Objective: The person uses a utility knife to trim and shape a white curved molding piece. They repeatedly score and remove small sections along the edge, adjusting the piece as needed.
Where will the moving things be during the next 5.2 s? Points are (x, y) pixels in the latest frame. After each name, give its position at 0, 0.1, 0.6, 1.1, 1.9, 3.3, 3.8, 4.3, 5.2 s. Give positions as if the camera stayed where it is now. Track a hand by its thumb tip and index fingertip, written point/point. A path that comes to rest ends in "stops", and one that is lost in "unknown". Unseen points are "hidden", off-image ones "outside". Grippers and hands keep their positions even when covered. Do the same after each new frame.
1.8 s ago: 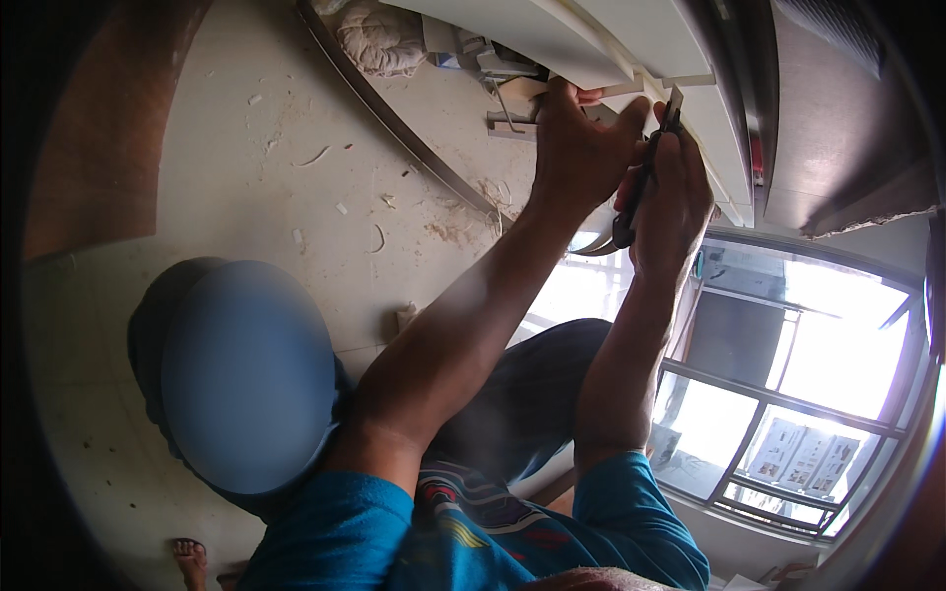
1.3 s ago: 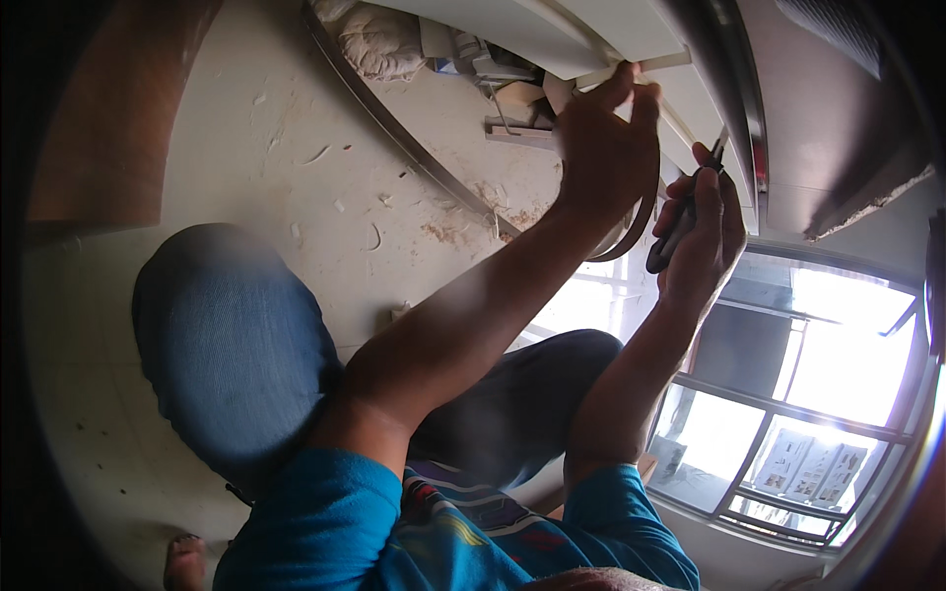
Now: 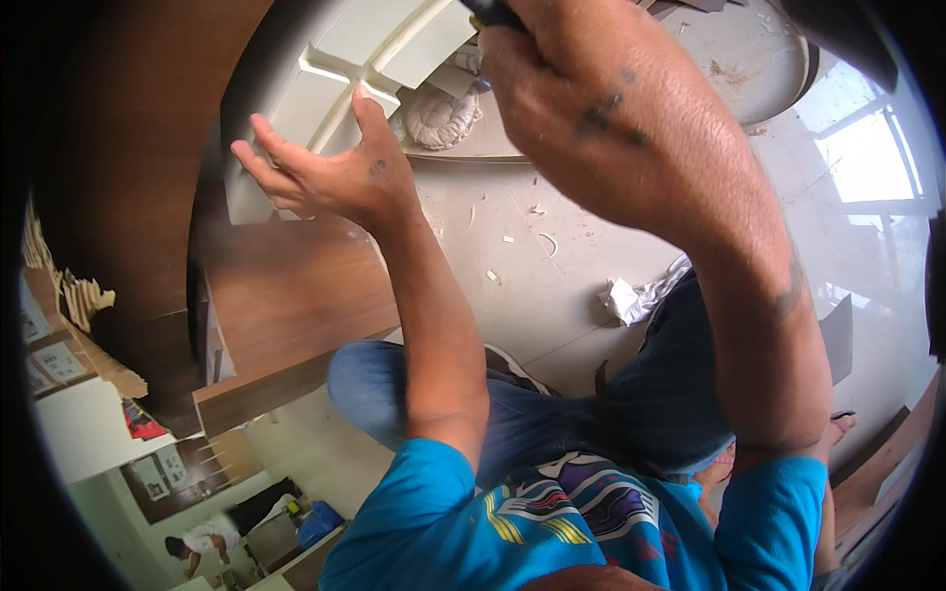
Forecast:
black and silver utility knife: (500, 13) (500, 29) (465, 71) (434, 96) (409, 102) (412, 97) stops
left hand: (367, 94)/(258, 123) (369, 89)/(263, 116) (344, 95)/(271, 111) (356, 90)/(277, 76) (343, 92)/(275, 78) (346, 89)/(277, 77) (347, 87)/(276, 77) (361, 83)/(277, 75) (356, 82)/(273, 76)
right hand: (536, 76)/(541, 45) (526, 79)/(543, 67) (500, 98)/(509, 83) (476, 123)/(469, 102) (434, 135)/(438, 122) (436, 127)/(445, 116) (429, 119)/(435, 109) (442, 116)/(444, 105) (438, 113)/(436, 98)

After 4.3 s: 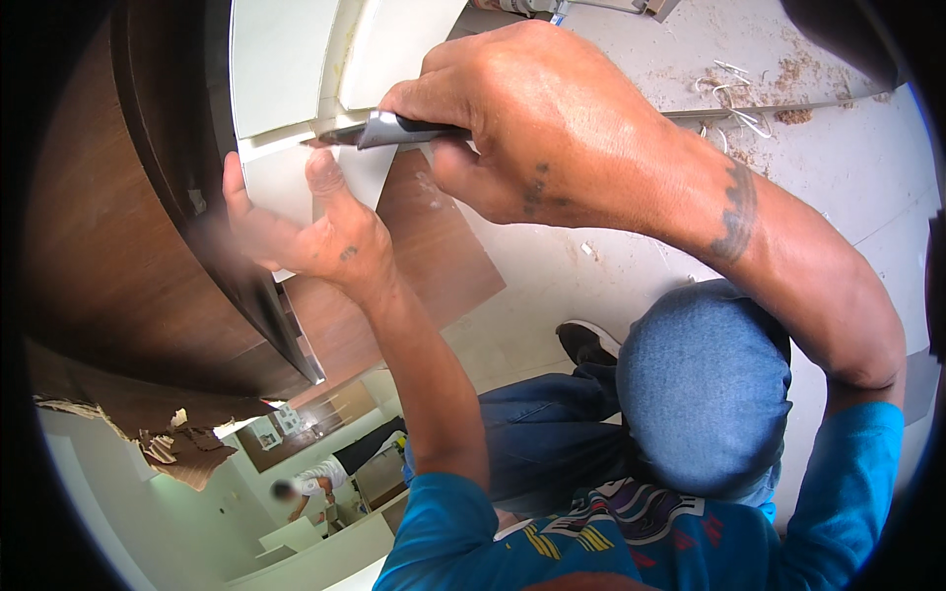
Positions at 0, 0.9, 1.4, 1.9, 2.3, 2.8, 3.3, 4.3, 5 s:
right hand: (457, 142)/(457, 122) (453, 135)/(445, 111) (459, 138)/(454, 117) (458, 138)/(457, 120) (459, 139)/(460, 121) (476, 148)/(479, 129) (450, 142)/(448, 124) (460, 155)/(463, 136) (451, 143)/(449, 122)

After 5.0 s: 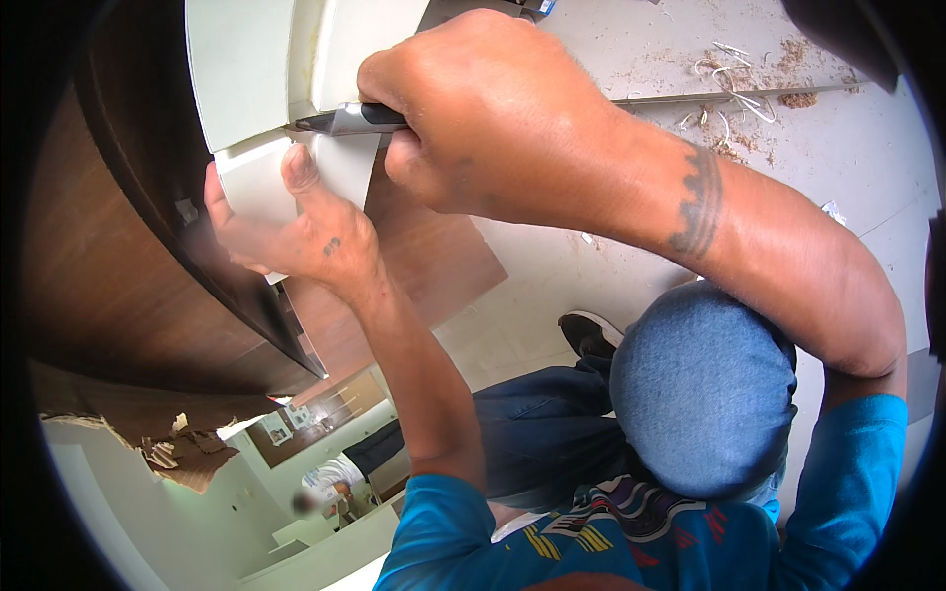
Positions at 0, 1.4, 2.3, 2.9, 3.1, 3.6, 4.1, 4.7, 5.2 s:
black and silver utility knife: (377, 117) (369, 117) (378, 126) (379, 117) (376, 118) (368, 116) (380, 116) (389, 114) (592, 101)
left hand: (301, 136)/(221, 167) (300, 139)/(221, 171) (301, 142)/(219, 171) (303, 138)/(223, 168) (304, 137)/(224, 166) (303, 139)/(221, 169) (301, 138)/(220, 173) (302, 142)/(222, 172) (300, 142)/(283, 144)
right hand: (430, 141)/(427, 119) (414, 139)/(414, 122) (431, 149)/(426, 131) (433, 136)/(426, 120) (430, 137)/(423, 120) (419, 133)/(413, 114) (434, 133)/(425, 113) (468, 123)/(457, 106) (638, 133)/(604, 83)

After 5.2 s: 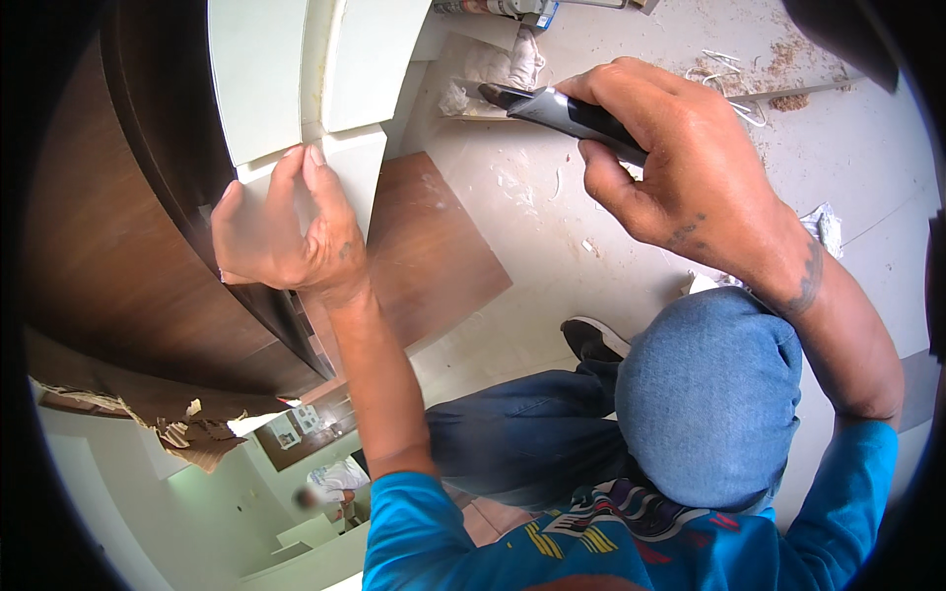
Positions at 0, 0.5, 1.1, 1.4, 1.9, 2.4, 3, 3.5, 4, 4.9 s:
black and silver utility knife: (569, 117) (664, 120) (680, 152) (709, 149) (710, 152) (720, 148) (711, 159) (586, 154) (459, 117) (441, 123)
left hand: (311, 157)/(296, 159) (400, 261)/(394, 261) (300, 159)/(304, 151) (304, 180)/(311, 167) (327, 165)/(241, 190) (286, 166)/(238, 173) (303, 142)/(233, 178) (368, 198)/(304, 198) (396, 137)/(318, 142) (387, 140)/(319, 143)
right hand: (614, 144)/(579, 99) (682, 151)/(673, 117) (693, 179)/(686, 144) (719, 177)/(714, 141) (719, 179)/(716, 146) (724, 174)/(722, 148) (716, 185)/(715, 158) (604, 175)/(575, 132) (485, 130)/(448, 107) (474, 134)/(431, 109)

